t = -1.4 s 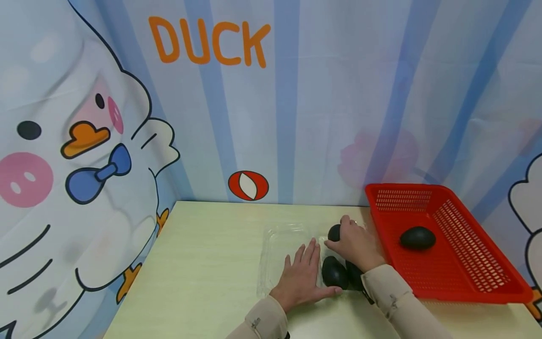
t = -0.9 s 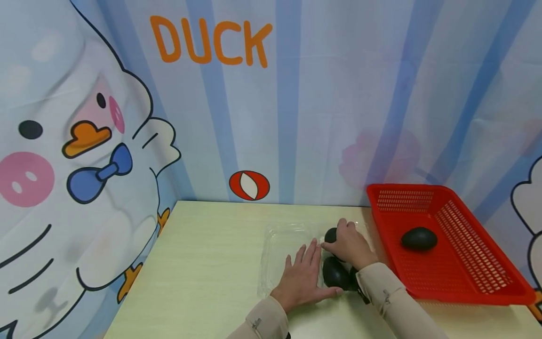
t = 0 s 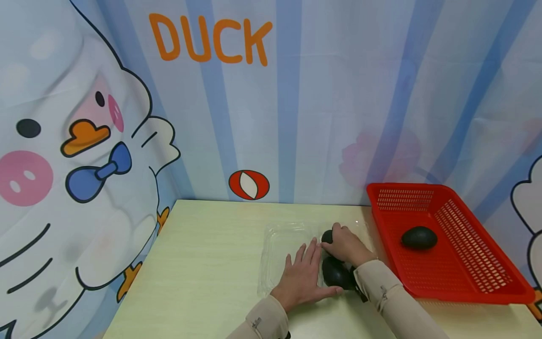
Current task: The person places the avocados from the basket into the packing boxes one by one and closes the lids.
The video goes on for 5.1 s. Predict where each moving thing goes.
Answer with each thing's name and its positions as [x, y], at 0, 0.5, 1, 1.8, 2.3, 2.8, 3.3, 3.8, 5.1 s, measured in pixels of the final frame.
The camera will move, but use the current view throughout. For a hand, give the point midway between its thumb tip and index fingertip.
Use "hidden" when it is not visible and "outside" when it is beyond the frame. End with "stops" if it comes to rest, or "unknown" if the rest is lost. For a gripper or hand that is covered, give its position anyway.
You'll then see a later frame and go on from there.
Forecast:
right hand: [324, 232] [324, 233] [327, 232] [332, 230] [344, 228] [373, 225] [390, 227] [396, 226] [393, 224]

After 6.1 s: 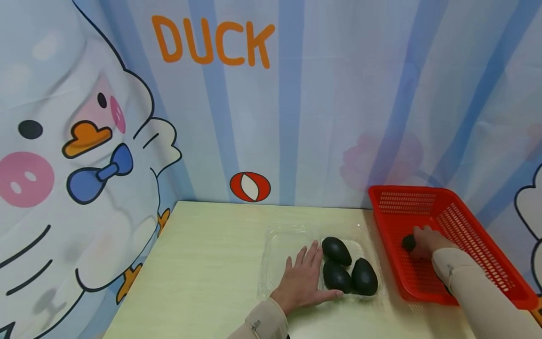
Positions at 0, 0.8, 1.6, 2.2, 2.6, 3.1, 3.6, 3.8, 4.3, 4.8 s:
dark avocado: [412, 243] [410, 243] [410, 243] [405, 231] [400, 227] [388, 223] [370, 228] [364, 231] [350, 239] [347, 237]
right hand: [402, 240] [399, 242] [397, 241] [393, 233] [389, 228] [379, 224] [363, 228] [358, 230] [345, 238] [339, 236]

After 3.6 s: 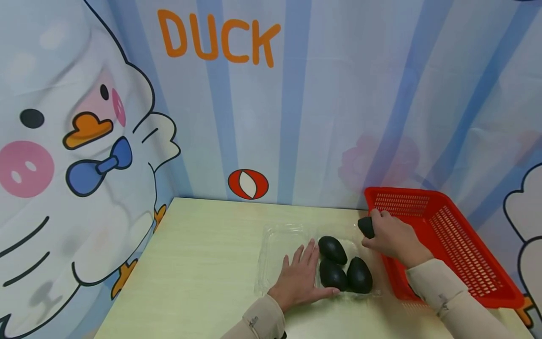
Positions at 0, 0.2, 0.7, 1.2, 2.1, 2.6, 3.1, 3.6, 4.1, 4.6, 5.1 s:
dark avocado: [368, 227] [362, 230] [348, 237] [345, 236] [348, 234] [348, 236] [348, 241] [349, 243] [350, 246] stops
right hand: [360, 227] [355, 229] [342, 237] [336, 235] [342, 230] [343, 231] [344, 234] [344, 233] [348, 231] [352, 230] [352, 233]

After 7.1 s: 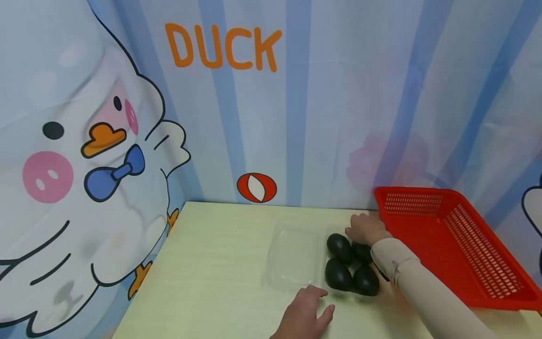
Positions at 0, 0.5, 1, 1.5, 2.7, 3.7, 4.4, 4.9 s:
dark avocado: [340, 248] [338, 249] [337, 251] [336, 256] stops
dark avocado: [362, 251] [362, 259] [355, 268] [349, 278] [343, 283] stops
left hand: [326, 291] [307, 277] [291, 252] [286, 238] [292, 214] [290, 207] [291, 209] [291, 214]
right hand: [345, 227] [350, 235] [356, 246] [360, 258] [346, 231] [354, 217] [360, 216] [363, 217]

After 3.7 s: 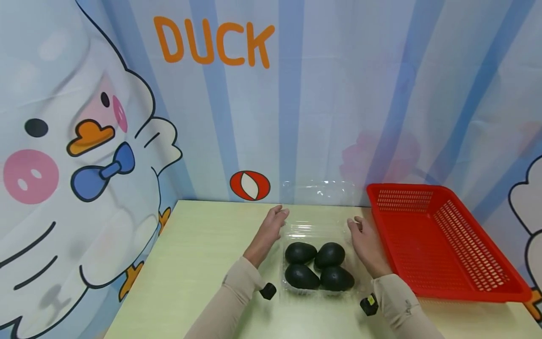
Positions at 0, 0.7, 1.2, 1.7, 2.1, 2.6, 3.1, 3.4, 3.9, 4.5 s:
clear plastic clamshell box: [319, 251] [320, 253] [320, 255] [321, 259] [321, 261] stops
left hand: [284, 205] [284, 207] [285, 212] [284, 222] [283, 233] [284, 242] [284, 249] [282, 252] [282, 255] [282, 260]
right hand: [347, 214] [353, 213] [356, 214] [357, 226] [354, 240] [353, 254] [353, 260] [354, 263] [353, 277] [351, 281]

